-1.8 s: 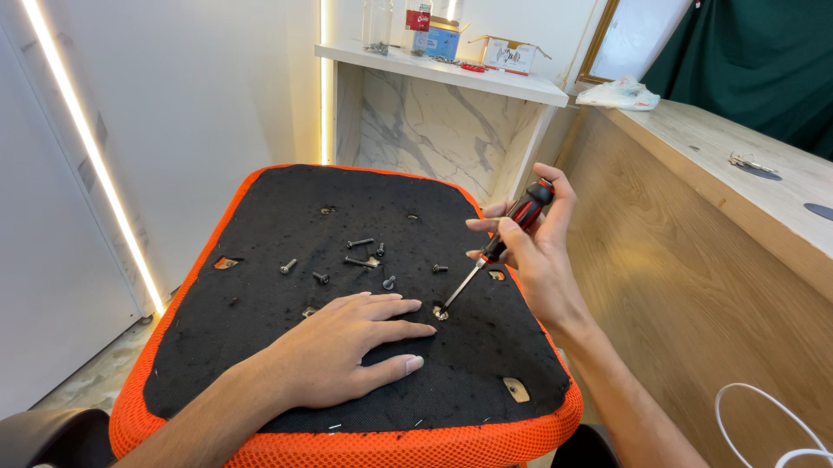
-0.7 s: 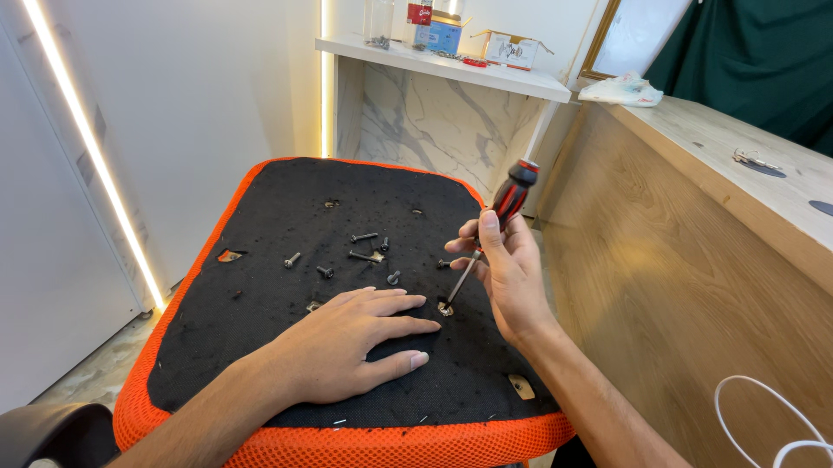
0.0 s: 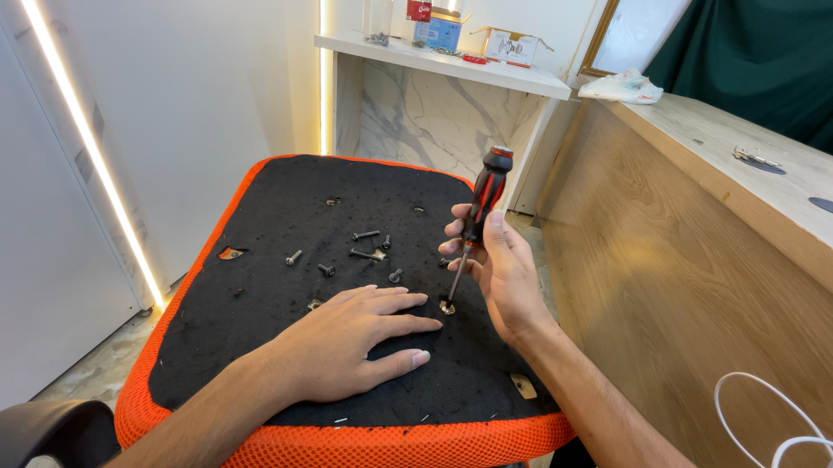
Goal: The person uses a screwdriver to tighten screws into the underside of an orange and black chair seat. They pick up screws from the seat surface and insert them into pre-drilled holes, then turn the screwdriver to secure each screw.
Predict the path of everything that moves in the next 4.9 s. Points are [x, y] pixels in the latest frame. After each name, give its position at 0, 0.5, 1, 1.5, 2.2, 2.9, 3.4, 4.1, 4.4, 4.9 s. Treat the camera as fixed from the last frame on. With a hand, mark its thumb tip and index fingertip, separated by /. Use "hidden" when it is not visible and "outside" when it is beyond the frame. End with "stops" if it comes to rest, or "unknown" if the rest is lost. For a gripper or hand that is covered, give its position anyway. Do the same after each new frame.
red and black screwdriver: [475, 221] [481, 221] [484, 223] [493, 222] [484, 223] [505, 230] [501, 228] [494, 224] stops
left hand: [419, 361]/[432, 328] [419, 361]/[436, 328] [419, 360]/[436, 327] [419, 360]/[433, 329] [417, 362]/[428, 326] [408, 333]/[405, 289] stops
right hand: [497, 211]/[458, 213] [488, 210]/[466, 208] [495, 211]/[470, 205] [482, 215]/[480, 212] [503, 213]/[471, 205] [502, 211]/[491, 213] [510, 211]/[484, 207] stops

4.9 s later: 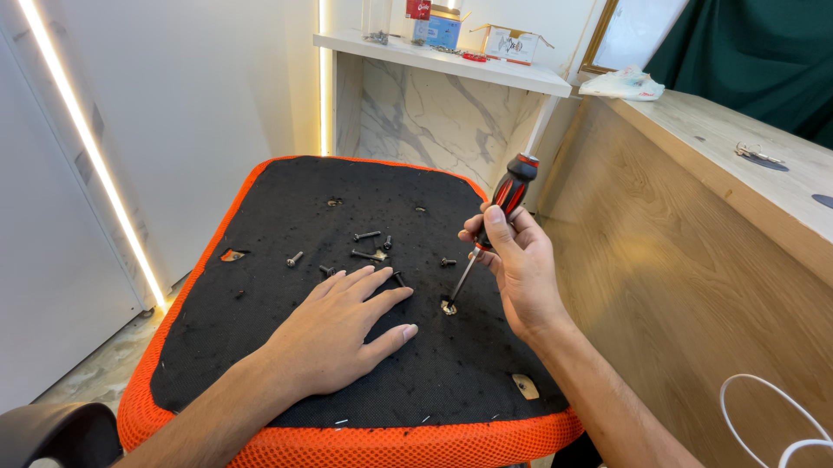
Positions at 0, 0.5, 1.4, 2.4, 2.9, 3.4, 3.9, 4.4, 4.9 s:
red and black screwdriver: [492, 224] [496, 223] [497, 223] [486, 221] [491, 222] [491, 227] [520, 235] [491, 262] [486, 264]
dark metal screw: [327, 270] [327, 270] [327, 270] [327, 270] [327, 270] [327, 270] [319, 271] [311, 273] [304, 274]
left hand: [408, 334]/[405, 291] [410, 334]/[407, 291] [410, 334]/[406, 291] [410, 334]/[406, 292] [409, 333]/[406, 292] [409, 333]/[408, 292] [387, 315]/[386, 268] [311, 281]/[330, 268] [301, 276]/[306, 270]
right hand: [498, 206]/[480, 207] [498, 206]/[483, 210] [507, 209]/[483, 211] [505, 212]/[472, 209] [507, 207]/[485, 205] [499, 214]/[478, 205] [550, 210]/[519, 206] [518, 222]/[487, 238] [509, 224]/[479, 239]

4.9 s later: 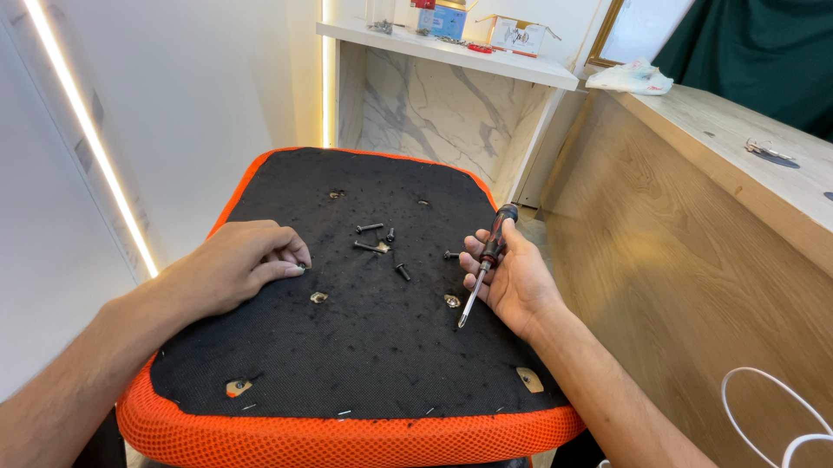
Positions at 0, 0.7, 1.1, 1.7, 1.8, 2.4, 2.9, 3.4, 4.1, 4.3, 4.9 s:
red and black screwdriver: [488, 259] [479, 251] [402, 209] [392, 203] [390, 203] [385, 205] [366, 206] [357, 201] [387, 219] [381, 213] [357, 206]
dark metal screw: [303, 266] [320, 285] [325, 286] [327, 285] [327, 286] [324, 285] [326, 288] [325, 289] [328, 291] [327, 290] [322, 294]
left hand: [300, 269]/[305, 263] [326, 294]/[321, 279] [333, 296]/[327, 280] [336, 298]/[328, 280] [336, 298]/[326, 278] [334, 298]/[329, 280] [336, 300]/[324, 286] [335, 303]/[324, 287] [333, 303]/[329, 287] stops
right hand: [512, 218]/[481, 234] [496, 223]/[476, 223] [413, 196]/[411, 177] [390, 198]/[394, 177] [386, 199]/[393, 177] [379, 202]/[390, 175] [367, 195]/[365, 167] [346, 188]/[386, 108] [393, 200]/[431, 149] [389, 203]/[420, 138] [347, 204]/[382, 111]

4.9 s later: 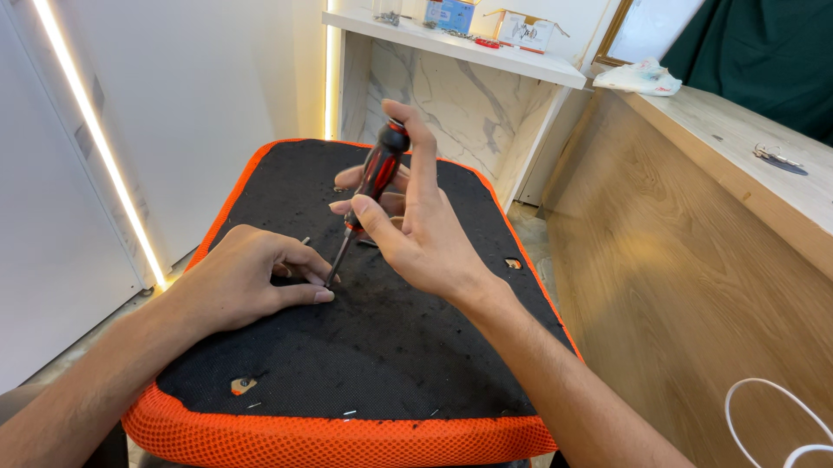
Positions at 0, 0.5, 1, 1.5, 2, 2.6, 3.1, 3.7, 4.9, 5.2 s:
red and black screwdriver: [364, 199] [363, 196] [351, 193] [353, 193] [344, 194] [354, 194] [361, 197] [339, 189] [358, 193] [356, 191]
left hand: [332, 300]/[331, 275] [320, 308]/[334, 267] [314, 306]/[333, 261] [315, 305]/[327, 262] [309, 307]/[324, 263] [313, 310]/[323, 263] stops
right hand: [355, 197]/[392, 103] [346, 193]/[394, 112] [336, 185]/[372, 97] [339, 190]/[374, 95] [324, 188]/[373, 101] [339, 194]/[376, 100] [341, 187]/[392, 104] [306, 201]/[368, 101] [340, 196]/[375, 96] [349, 198]/[378, 97]

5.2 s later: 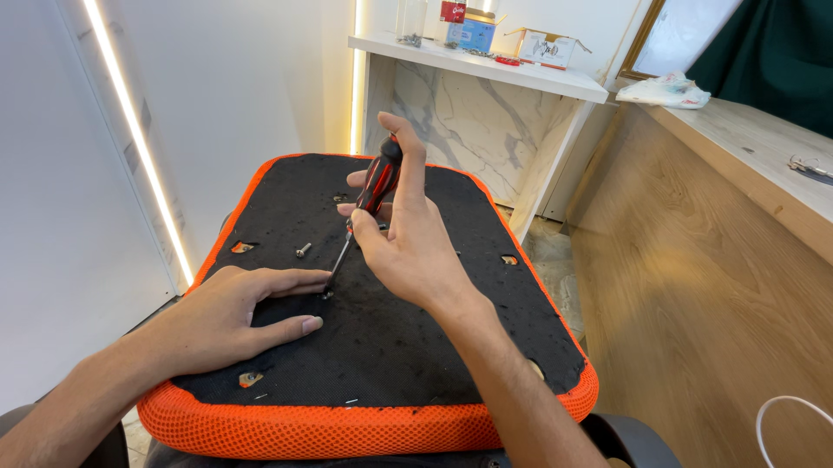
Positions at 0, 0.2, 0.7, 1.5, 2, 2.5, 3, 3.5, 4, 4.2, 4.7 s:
red and black screwdriver: [364, 205] [368, 208] [370, 208] [376, 211] [384, 212] [381, 215] [361, 204] [352, 205] [370, 209] [359, 210] [361, 206]
left hand: [321, 325]/[334, 271] [322, 323]/[335, 271] [323, 323]/[336, 271] [322, 325]/[337, 273] [321, 325]/[333, 276] [319, 322]/[333, 274] [320, 318]/[330, 276] [312, 302]/[326, 273] [341, 296]/[333, 276] [340, 297]/[334, 275] [316, 305]/[336, 268]
right hand: [357, 212]/[386, 117] [346, 214]/[393, 129] [351, 204]/[397, 117] [368, 195]/[407, 122] [372, 205]/[427, 138] [374, 200]/[422, 132] [345, 209]/[379, 110] [339, 220]/[371, 122] [362, 211]/[398, 123] [345, 223]/[386, 130] [353, 210]/[375, 115]

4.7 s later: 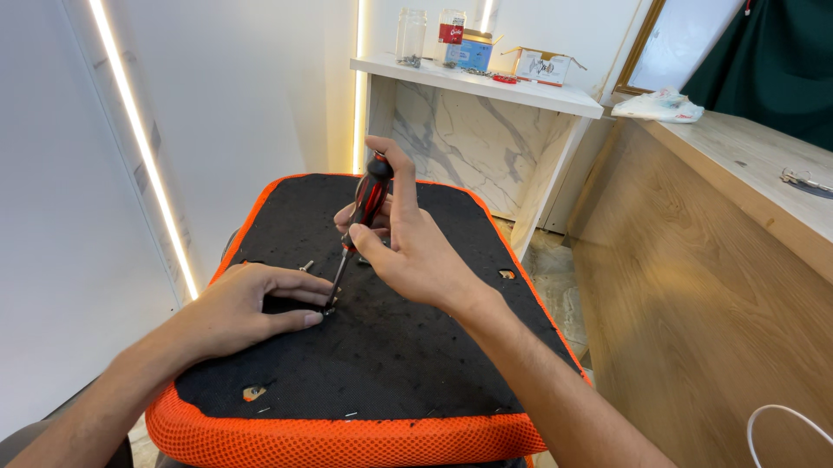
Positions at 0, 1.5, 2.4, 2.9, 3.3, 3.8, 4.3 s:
red and black screwdriver: [359, 224] [372, 229] [359, 227] [359, 228] [356, 229] [384, 237] [384, 241]
right hand: [351, 228]/[371, 139] [360, 233]/[404, 155] [351, 235]/[371, 144] [342, 236]/[375, 147] [339, 226]/[373, 142] [385, 215]/[429, 155] [382, 240]/[437, 171]

